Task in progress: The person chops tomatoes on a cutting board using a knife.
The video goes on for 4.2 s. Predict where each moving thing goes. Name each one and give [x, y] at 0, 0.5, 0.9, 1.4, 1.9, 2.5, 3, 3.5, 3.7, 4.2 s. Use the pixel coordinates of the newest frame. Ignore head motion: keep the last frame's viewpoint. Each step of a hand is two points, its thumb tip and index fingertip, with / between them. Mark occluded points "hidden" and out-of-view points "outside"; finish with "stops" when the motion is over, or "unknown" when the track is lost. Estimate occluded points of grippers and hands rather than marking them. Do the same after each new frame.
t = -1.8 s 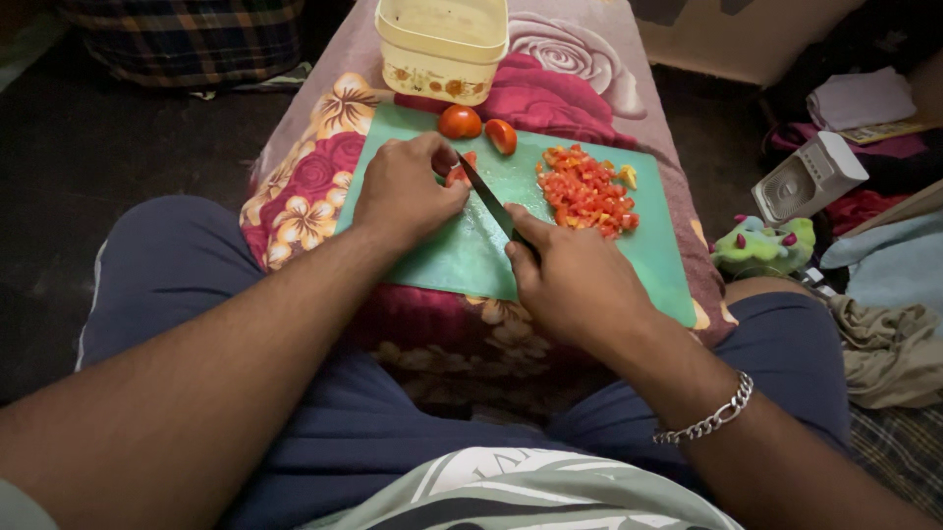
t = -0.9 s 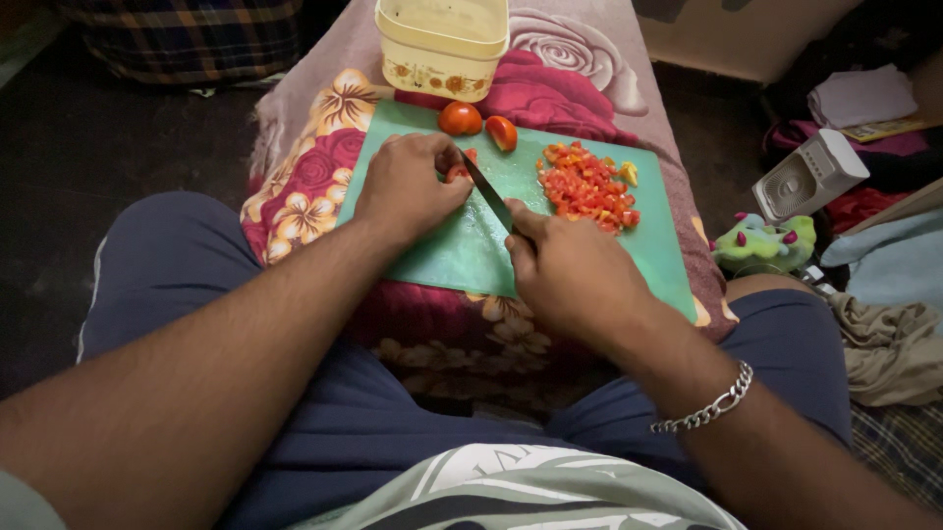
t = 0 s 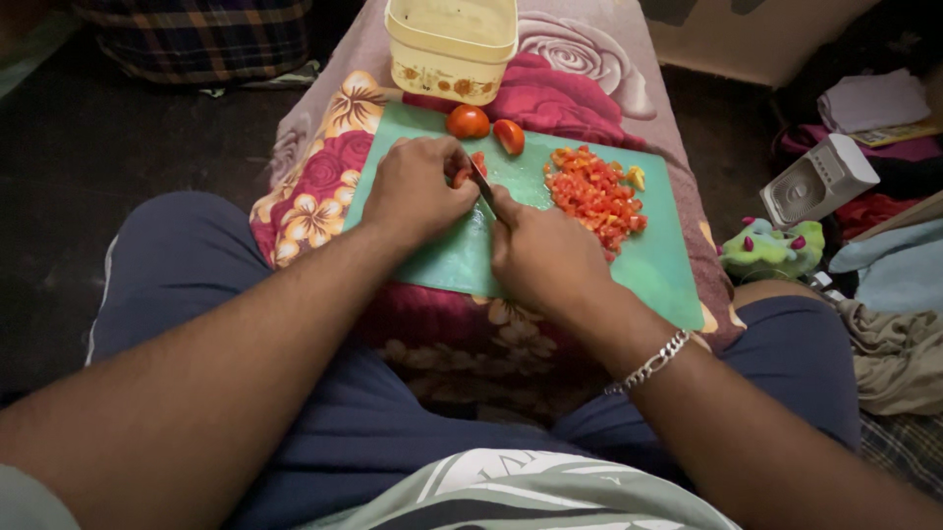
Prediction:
black-handled kitchen knife: [488, 194] [503, 217] [493, 200] [491, 182] [492, 196] [485, 189] [497, 209] [508, 200] [504, 197] [504, 205]
right hand: [497, 229]/[492, 189] [529, 260]/[521, 227] [510, 237]/[504, 203] [508, 233]/[506, 194] [509, 243]/[506, 205] [501, 232]/[503, 201] [515, 250]/[509, 218] [527, 240]/[530, 205] [524, 235]/[526, 202] [521, 240]/[520, 211]

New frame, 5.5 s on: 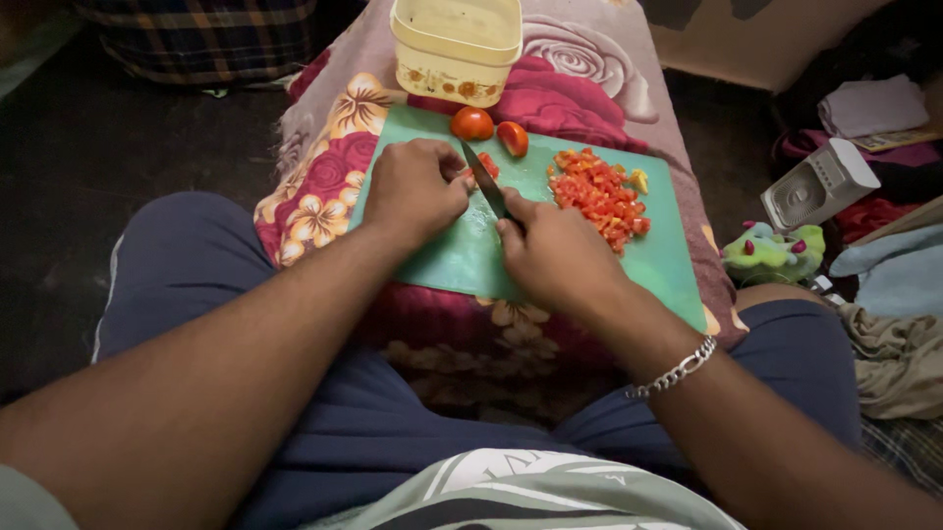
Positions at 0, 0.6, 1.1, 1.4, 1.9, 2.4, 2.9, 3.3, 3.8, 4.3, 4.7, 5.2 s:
right hand: [503, 225]/[505, 192] [493, 221]/[496, 189] [508, 244]/[502, 213] [510, 244]/[506, 208] [506, 225]/[507, 189] [505, 224]/[502, 186] [505, 228]/[504, 192] [505, 229]/[503, 196] [506, 219]/[508, 187] [507, 225]/[509, 192] [504, 238]/[507, 208] [489, 216]/[496, 187]

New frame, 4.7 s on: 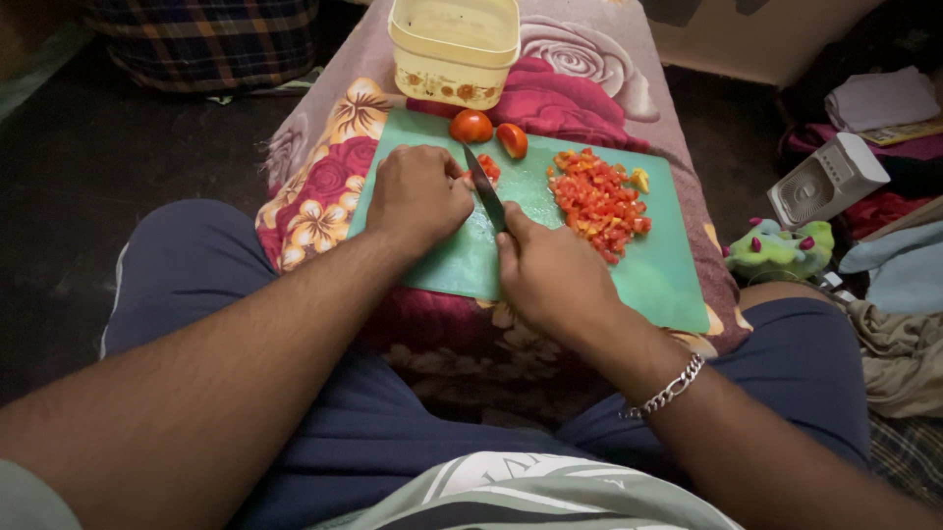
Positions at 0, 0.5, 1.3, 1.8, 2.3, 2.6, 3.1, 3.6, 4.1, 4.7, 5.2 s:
right hand: [503, 239]/[506, 209] [487, 218]/[495, 188] [503, 247]/[508, 212] [501, 226]/[508, 199] [499, 237]/[502, 210] [495, 238]/[502, 206] [495, 232]/[498, 198] [511, 224]/[511, 196] [511, 222]/[517, 190] [501, 238]/[502, 202] [500, 242]/[500, 207]

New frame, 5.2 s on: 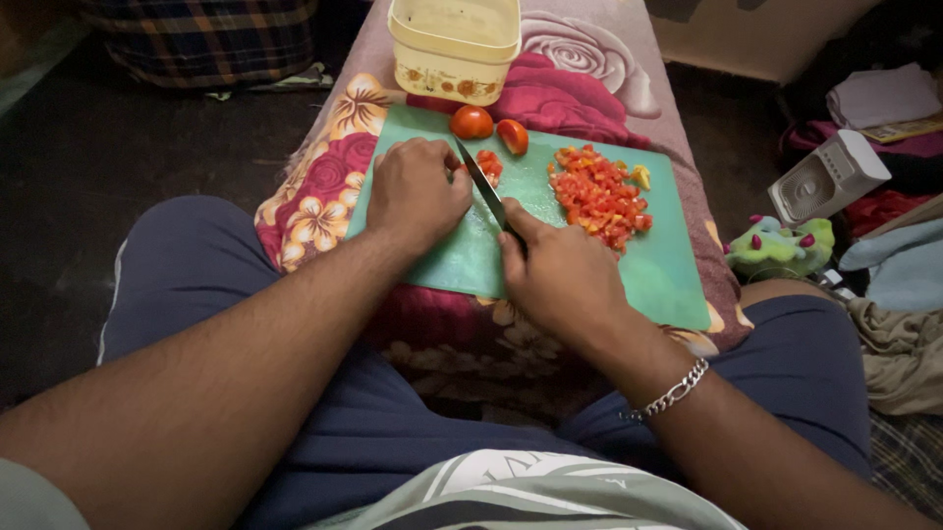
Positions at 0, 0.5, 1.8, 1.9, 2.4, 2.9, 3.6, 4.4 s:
black-handled kitchen knife: [486, 191] [482, 185] [487, 191] [486, 191] [486, 192] [485, 194] [472, 175] [494, 203]
right hand: [503, 240]/[503, 206] [496, 233]/[499, 198] [503, 238]/[504, 204] [502, 237]/[502, 202] [503, 240]/[503, 206] [502, 239]/[502, 205] [484, 214]/[488, 192] [512, 240]/[510, 209]

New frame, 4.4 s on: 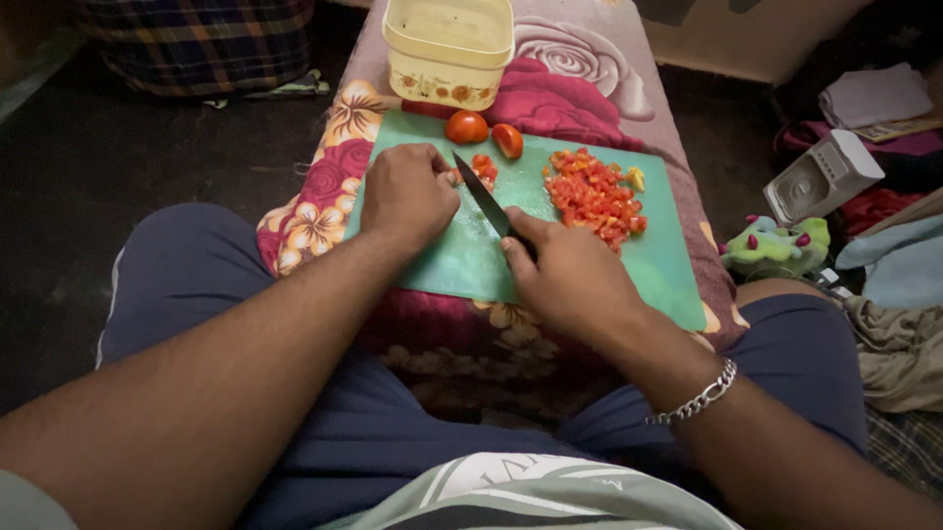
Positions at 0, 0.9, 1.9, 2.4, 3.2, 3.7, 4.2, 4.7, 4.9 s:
black-handled kitchen knife: [489, 206] [463, 183] [498, 211] [506, 217] [512, 215] [523, 206] [512, 205] [497, 214] [498, 205]
left hand: [452, 175]/[443, 176] [447, 176]/[443, 176] [430, 164]/[430, 151] [496, 203]/[496, 189] [463, 149]/[458, 151] [451, 176]/[446, 171] stops
right hand: [508, 243]/[505, 212] [480, 223]/[483, 199] [510, 259]/[519, 221] [508, 253]/[521, 212] [533, 265]/[537, 229] [543, 248]/[550, 231] [531, 241]/[536, 221] [518, 246]/[516, 224] [517, 237]/[520, 214]

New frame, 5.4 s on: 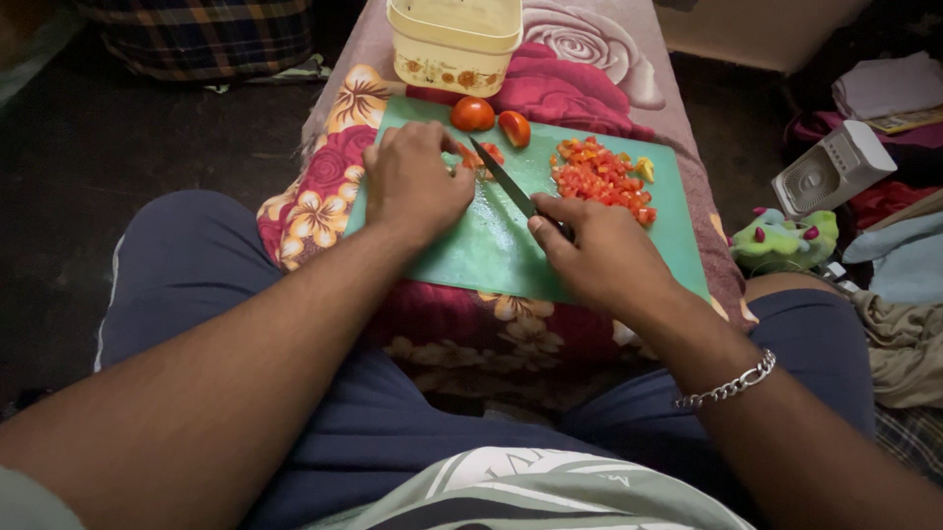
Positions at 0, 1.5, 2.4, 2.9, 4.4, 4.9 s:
black-handled kitchen knife: [514, 191] [524, 204] [508, 202] [499, 196] [546, 227] [540, 206]
small sliced tomato wedge: [476, 156] [484, 157] [492, 159] stops
left hand: [462, 164]/[446, 147] [451, 169]/[448, 156] [462, 162]/[455, 159] [458, 160]/[453, 155] [497, 190]/[494, 174] [494, 177]/[489, 171]
right hand: [532, 223]/[537, 200] [543, 231]/[540, 228] [525, 230]/[531, 211] [517, 231]/[519, 211] [564, 251]/[568, 261] [556, 239]/[566, 231]

